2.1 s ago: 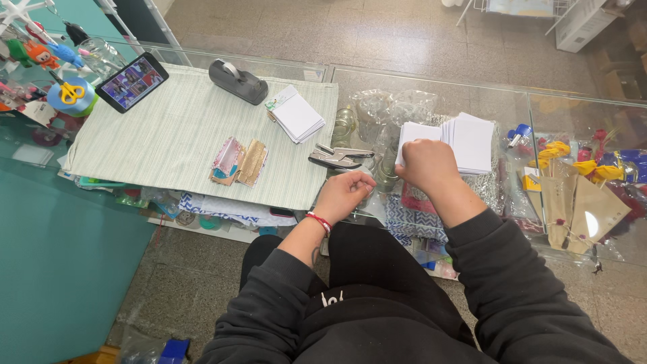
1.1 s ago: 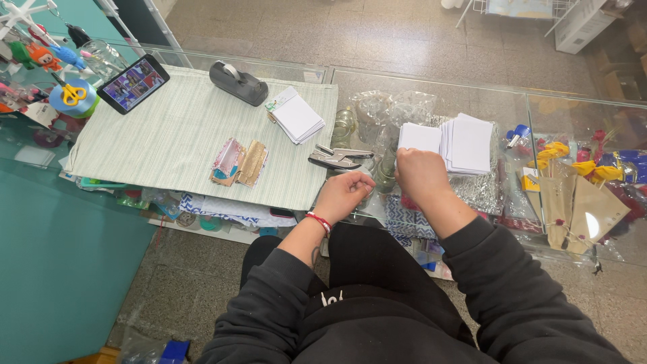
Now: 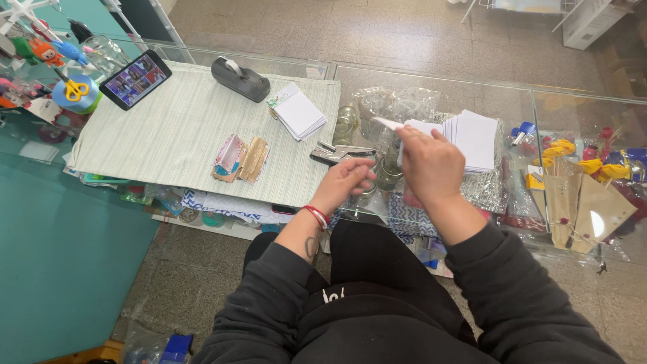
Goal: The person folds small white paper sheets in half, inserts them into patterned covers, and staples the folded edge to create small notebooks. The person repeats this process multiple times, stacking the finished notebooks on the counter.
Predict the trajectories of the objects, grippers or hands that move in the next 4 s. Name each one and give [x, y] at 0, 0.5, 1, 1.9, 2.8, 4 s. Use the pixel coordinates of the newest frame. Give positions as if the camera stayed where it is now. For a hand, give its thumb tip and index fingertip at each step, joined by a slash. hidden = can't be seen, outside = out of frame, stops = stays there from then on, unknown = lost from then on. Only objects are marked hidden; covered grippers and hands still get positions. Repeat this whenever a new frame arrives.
bundle of white paper sheets: [392, 125] [342, 154] [346, 165] [344, 166] [347, 168] [355, 174]
left hand: [365, 169]/[373, 166] [346, 156]/[347, 150] [355, 170]/[349, 162] [351, 164]/[346, 157] [352, 162]/[346, 154] [364, 182]/[361, 169]
right hand: [408, 147]/[399, 135] [349, 196]/[343, 188] [381, 185]/[373, 175] [414, 167]/[408, 156] [418, 168]/[407, 156] [361, 205]/[376, 162]

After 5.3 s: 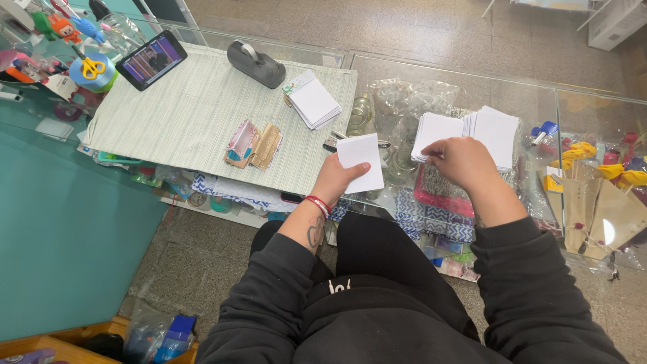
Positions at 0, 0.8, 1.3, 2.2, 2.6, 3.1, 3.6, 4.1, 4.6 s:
bundle of white paper sheets: [361, 163] [361, 164] [360, 164] [360, 162] [360, 163] [347, 150] [364, 170] [358, 167] [359, 161]
left hand: [372, 166]/[362, 158] [371, 164]/[362, 156] [373, 164]/[363, 156] [374, 165]/[364, 158] [371, 162]/[361, 155] [358, 149]/[351, 148] [366, 180]/[374, 164] [353, 176]/[354, 159] [350, 169]/[351, 158]
right hand: [430, 160]/[426, 154] [427, 161]/[425, 152] [425, 160]/[423, 151] [423, 162]/[423, 152] [434, 144]/[426, 131] [347, 190]/[341, 176] [371, 183]/[383, 149] [367, 180]/[368, 150] [365, 173]/[365, 157]

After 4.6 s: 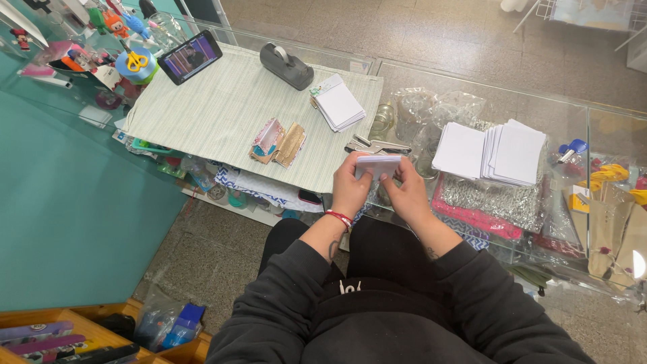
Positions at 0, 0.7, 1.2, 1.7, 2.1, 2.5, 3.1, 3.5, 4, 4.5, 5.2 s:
metal plier stapler: [374, 147] [374, 147] [374, 147] [374, 147] [374, 147] [374, 147] [374, 147] [374, 147] [374, 147] [346, 156] [331, 161]
bundle of white paper sheets: [379, 164] [377, 166] [376, 167] [377, 169] [378, 175] [378, 177] [385, 160] [391, 153] [344, 124] [316, 120] [315, 123]
pink patterned notebook cover: [268, 135] [268, 135] [270, 132] [356, 132] [382, 156] [382, 158] [362, 157] [367, 160] [355, 145] [335, 133] [338, 134]
left hand: [370, 171]/[371, 160] [298, 146]/[302, 131] [264, 136]/[260, 136] [344, 134]/[343, 130] [372, 155]/[374, 147] [372, 163]/[373, 152] [370, 165]/[369, 158] [376, 166]/[372, 159] [346, 151]/[345, 151] [329, 140]/[324, 137] [330, 143]/[326, 139]
right hand: [384, 176]/[385, 160] [386, 174]/[383, 168] [385, 173]/[381, 164] [386, 175]/[387, 163] [386, 176]/[385, 167] [386, 180]/[386, 164] [393, 168]/[392, 167] [381, 172]/[379, 177] [377, 171]/[380, 161] [362, 165]/[380, 146] [353, 167]/[362, 154]

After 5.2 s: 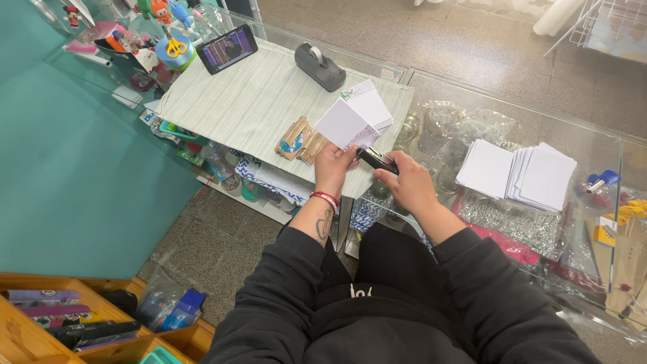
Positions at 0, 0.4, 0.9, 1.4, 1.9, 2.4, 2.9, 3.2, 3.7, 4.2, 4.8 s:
bundle of white paper sheets: [344, 124] [344, 123] [343, 123] [343, 124] [342, 122] [380, 116] [366, 95] [371, 99] [372, 106] stops
pink patterned notebook cover: [365, 138] [364, 136] [364, 137] [364, 138] [362, 139] [369, 140] [357, 75] [366, 77] [364, 87] stops
left hand: [357, 145]/[353, 141] [355, 147]/[351, 142] [355, 148]/[350, 145] [359, 151]/[355, 150] [358, 150]/[353, 149] [367, 143]/[361, 142] [356, 79]/[352, 76] [361, 82]/[362, 76] [357, 96]/[352, 86] [351, 111]/[351, 101] [364, 166]/[364, 151]
right hand: [377, 171]/[387, 160] [375, 174]/[383, 166] [371, 170]/[386, 169] [372, 171]/[388, 169] [376, 177]/[395, 155] [374, 180]/[389, 152] [375, 180]/[386, 154] [377, 181]/[385, 156] [380, 179]/[386, 155] [381, 175]/[385, 149] [385, 167]/[396, 144]

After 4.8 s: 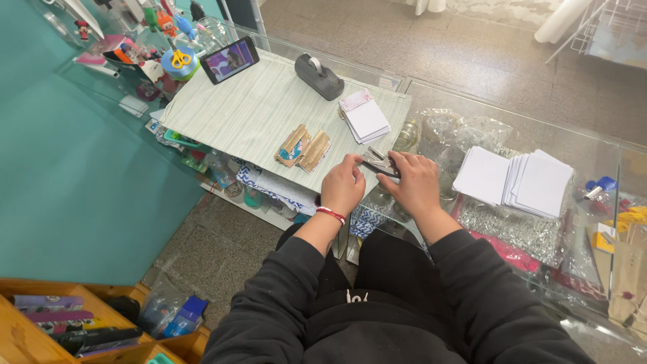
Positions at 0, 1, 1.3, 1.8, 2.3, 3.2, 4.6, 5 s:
bundle of white paper sheets: hidden hidden hidden hidden hidden [481, 162] [419, 172] [422, 184]
left hand: [360, 176]/[360, 161] [419, 193]/[424, 189] [416, 189]/[420, 186] [413, 184]/[418, 182] [416, 191]/[424, 185] [417, 191]/[424, 185] [413, 180]/[413, 177] [410, 186]/[413, 176]
right hand: [381, 177]/[391, 154] [469, 194]/[467, 185] [466, 192]/[466, 185] [472, 186]/[468, 178] [460, 191]/[459, 176] [462, 184]/[463, 178] [409, 206]/[407, 193] [435, 199]/[445, 170]

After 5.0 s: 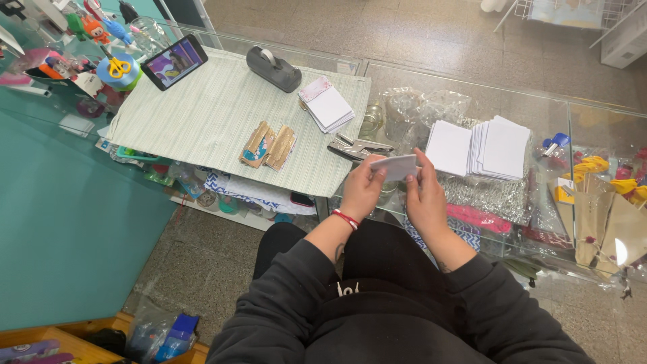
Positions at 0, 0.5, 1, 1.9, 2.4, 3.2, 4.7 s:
left hand: [383, 171]/[385, 159] [388, 174]/[394, 168] [383, 172]/[387, 163] [381, 164]/[381, 151] [381, 167]/[384, 155] [380, 166]/[383, 154] [379, 173]/[377, 164]
right hand: [409, 180]/[415, 150] [410, 179]/[406, 158] [405, 176]/[401, 168] [429, 156]/[426, 140] [441, 150]/[445, 120] [446, 148]/[444, 133] [400, 171]/[396, 166]

